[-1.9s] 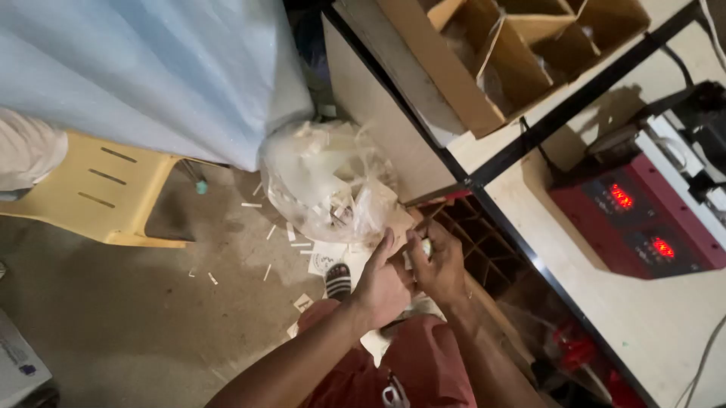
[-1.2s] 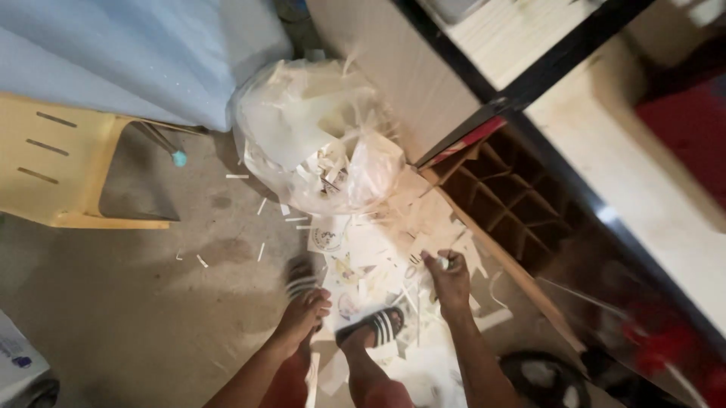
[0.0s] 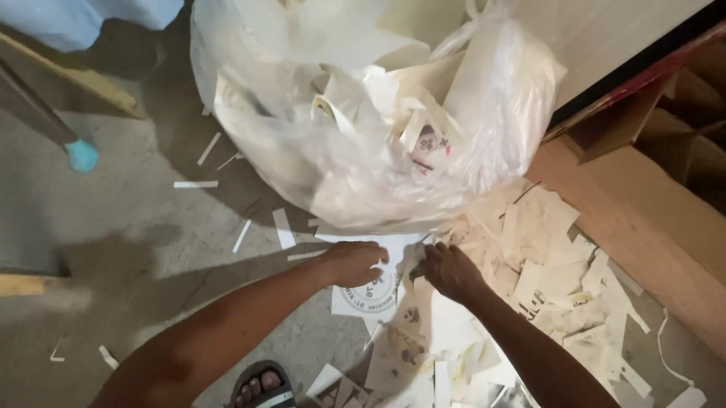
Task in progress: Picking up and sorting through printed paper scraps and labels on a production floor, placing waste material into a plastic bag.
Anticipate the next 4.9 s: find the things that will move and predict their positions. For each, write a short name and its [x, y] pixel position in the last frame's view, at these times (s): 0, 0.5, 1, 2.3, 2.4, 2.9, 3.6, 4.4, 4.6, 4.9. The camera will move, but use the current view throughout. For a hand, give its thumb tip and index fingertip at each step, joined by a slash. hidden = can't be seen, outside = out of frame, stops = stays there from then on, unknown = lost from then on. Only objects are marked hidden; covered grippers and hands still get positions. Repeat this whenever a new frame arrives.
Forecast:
crumpled bunch of printed paper scraps: [408, 258] [398, 284] [416, 267] [413, 241] [410, 242] [403, 258] [416, 290] [419, 273] [416, 271] [419, 279]
left hand: [378, 275]/[384, 261] [396, 255]/[398, 254] [424, 255]/[427, 236] [419, 269]/[420, 223] [414, 261]/[418, 229] [394, 260]/[405, 240] [417, 293]/[428, 279] [417, 278]/[437, 219] [415, 283]/[420, 268] [417, 287]/[431, 266]
right hand: [427, 275]/[426, 267] [432, 244]/[442, 234] [435, 270]/[425, 244] [432, 243]/[430, 238] [431, 243]/[424, 232] [468, 264]/[500, 235] [451, 272]/[446, 261] [486, 281]/[520, 250] [483, 282]/[507, 253] [495, 270]/[501, 251]

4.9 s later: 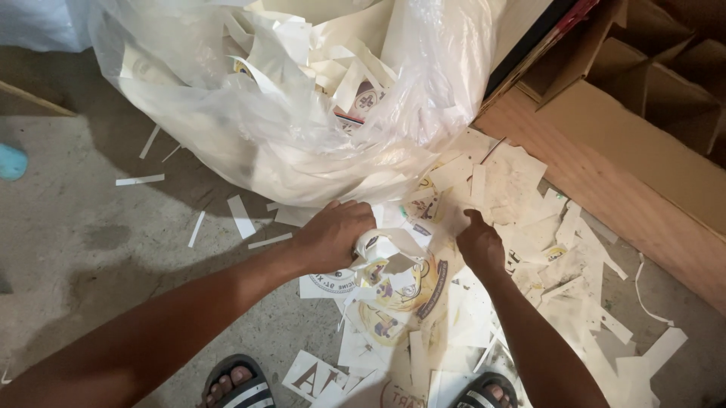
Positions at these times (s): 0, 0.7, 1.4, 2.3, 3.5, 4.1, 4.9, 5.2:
crumpled bunch of printed paper scraps: [383, 249] [360, 230] [345, 227] [344, 233] [334, 237] [348, 253] [341, 249] [340, 249]
paper with round black seal print: [332, 279] [332, 279] [312, 277] [318, 273] [329, 293] [366, 214] hidden hidden
left hand: [369, 257]/[380, 234] [346, 218]/[346, 199] [324, 218]/[332, 199] [329, 221]/[332, 205] [312, 234]/[336, 198] [335, 251]/[344, 238] [313, 222]/[325, 224] [313, 225]/[323, 226]
right hand: [467, 231]/[470, 211] [365, 279]/[364, 258] [320, 297]/[318, 245] [331, 280]/[329, 278] [360, 290]/[371, 256] [378, 227]/[377, 213] [385, 277]/[385, 240] [384, 288]/[377, 257]

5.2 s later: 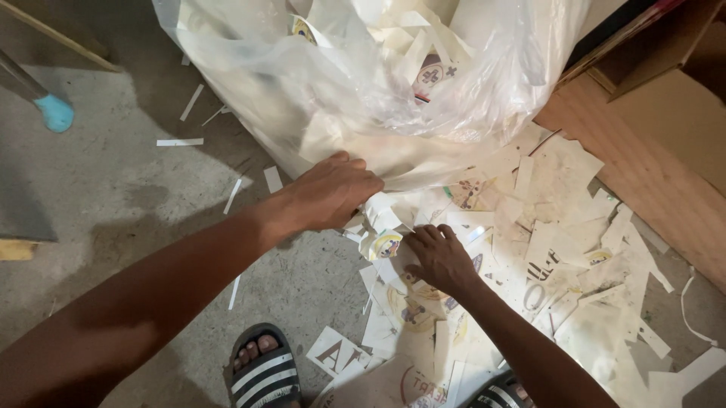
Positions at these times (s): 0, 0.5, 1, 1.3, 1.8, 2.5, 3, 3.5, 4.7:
crumpled bunch of printed paper scraps: [381, 224] [390, 224] [414, 238] [431, 239] [389, 229] [391, 239] [390, 237] [405, 247] [389, 270]
paper with yellow and purple label: [445, 278] [443, 230] [464, 197] [446, 195] hidden hidden hidden hidden hidden
paper with yellow and purple label: hidden [446, 274] [446, 274] [446, 274] [446, 274] [446, 274] [452, 272] [468, 194] hidden
left hand: [356, 198]/[366, 199] [373, 217]/[375, 204] [398, 223]/[434, 213] [416, 222]/[428, 218] [359, 207]/[370, 210] [359, 226]/[365, 223] [360, 224]/[372, 222] [388, 224]/[407, 212] [365, 241]/[373, 250]
right hand: [412, 271]/[408, 240] [438, 226]/[435, 219] [491, 196]/[495, 189] [453, 198]/[452, 186] [424, 248]/[422, 227] [442, 256]/[424, 229] [442, 232]/[428, 222] [508, 199]/[513, 195] [436, 232]/[446, 204]

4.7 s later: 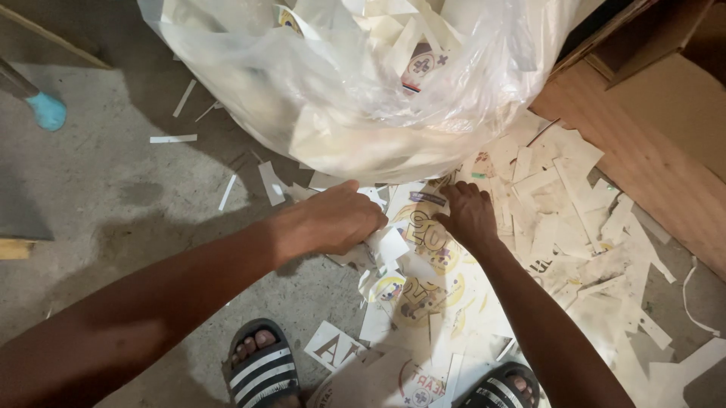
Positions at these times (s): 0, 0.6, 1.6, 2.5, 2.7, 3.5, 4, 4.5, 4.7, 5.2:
crumpled bunch of printed paper scraps: [388, 258] [386, 256] [403, 225] [421, 203] [420, 202] [421, 217] [451, 243] [526, 37] outside [535, 104]
paper with yellow and purple label: [431, 227] [438, 234] [428, 204] hidden hidden hidden hidden hidden hidden hidden
left hand: [363, 229]/[371, 238] [360, 231]/[368, 236] [381, 196]/[381, 201] [381, 186]/[402, 173] [383, 184]/[403, 170] [392, 199]/[392, 199] [414, 221]/[431, 215] [455, 60]/[447, 23] outside [504, 100]/[488, 70]
right hand: [435, 220]/[445, 192] [450, 221]/[456, 210] [470, 191]/[475, 184] [460, 220]/[461, 203] [458, 218]/[460, 207] [471, 200]/[468, 192] [499, 185]/[495, 168] outside outside [683, 29]/[675, 12]

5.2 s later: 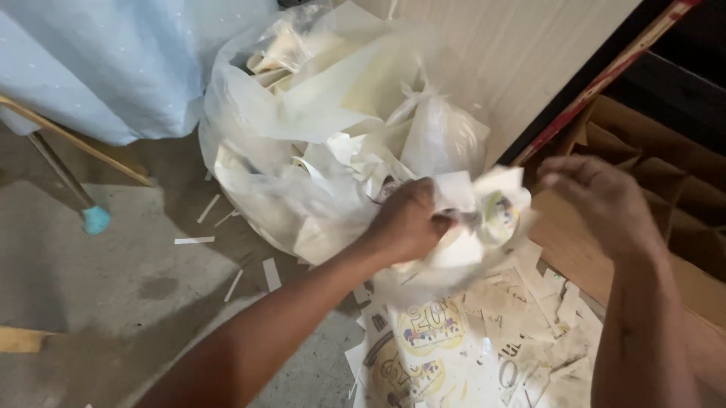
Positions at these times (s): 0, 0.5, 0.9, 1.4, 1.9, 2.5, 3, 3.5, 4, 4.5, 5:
clear plastic waste bag: [340, 136] [340, 136] [340, 136] [340, 136] [340, 136] [340, 136] [340, 136] [340, 136] [354, 148] [346, 136] [338, 154]
crumpled bunch of printed paper scraps: [471, 227] [495, 157] [468, 159] [476, 172] [535, 170] [507, 177] [466, 163] [351, 84] [396, 175] [372, 174] hidden
left hand: [451, 223]/[439, 206] [482, 168]/[465, 161] [459, 178]/[462, 178] [475, 211]/[472, 199] [489, 191]/[458, 169] [488, 264]/[490, 194] [486, 199]/[463, 143] [362, 132]/[344, 74] [379, 187]/[391, 157] [366, 165]/[364, 151] [400, 212]/[378, 114]
right hand: [544, 188]/[542, 178] [569, 165]/[623, 130] [480, 208]/[510, 151] [490, 189]/[498, 183] [538, 182]/[542, 183] [574, 179]/[559, 159] [476, 187]/[479, 162] [419, 162]/[425, 122] [467, 230]/[483, 209] [500, 196]/[500, 193] [485, 187]/[446, 167]

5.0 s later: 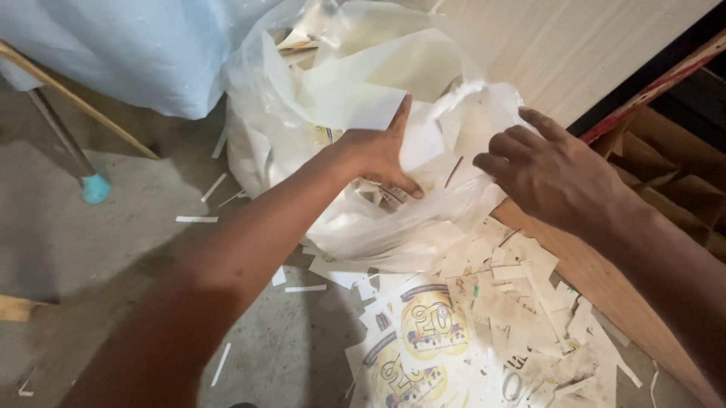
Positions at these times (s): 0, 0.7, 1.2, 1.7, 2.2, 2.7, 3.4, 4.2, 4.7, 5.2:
clear plastic waste bag: [369, 136] [365, 150] [371, 146] stops
white sheet with pink floral print: hidden [515, 304] [515, 304] [515, 304] [515, 304] [516, 317] [467, 330] [463, 365] [478, 365] [487, 309]
left hand: [418, 200]/[404, 92] [429, 162]/[421, 149] [456, 211]/[432, 209] [457, 229]/[449, 221] [442, 241]/[441, 223] [442, 251]/[440, 232] [420, 355]/[448, 338] [434, 322]/[454, 313] [434, 317]/[431, 321] [433, 299]/[426, 291]
right hand: [515, 183]/[475, 158] [532, 190]/[533, 159] [532, 276]/[541, 275] [523, 286]/[542, 284] [519, 280]/[541, 278] [497, 298]/[493, 286] outside/[443, 397] outside [467, 367]/[474, 324] [491, 293]/[496, 298]

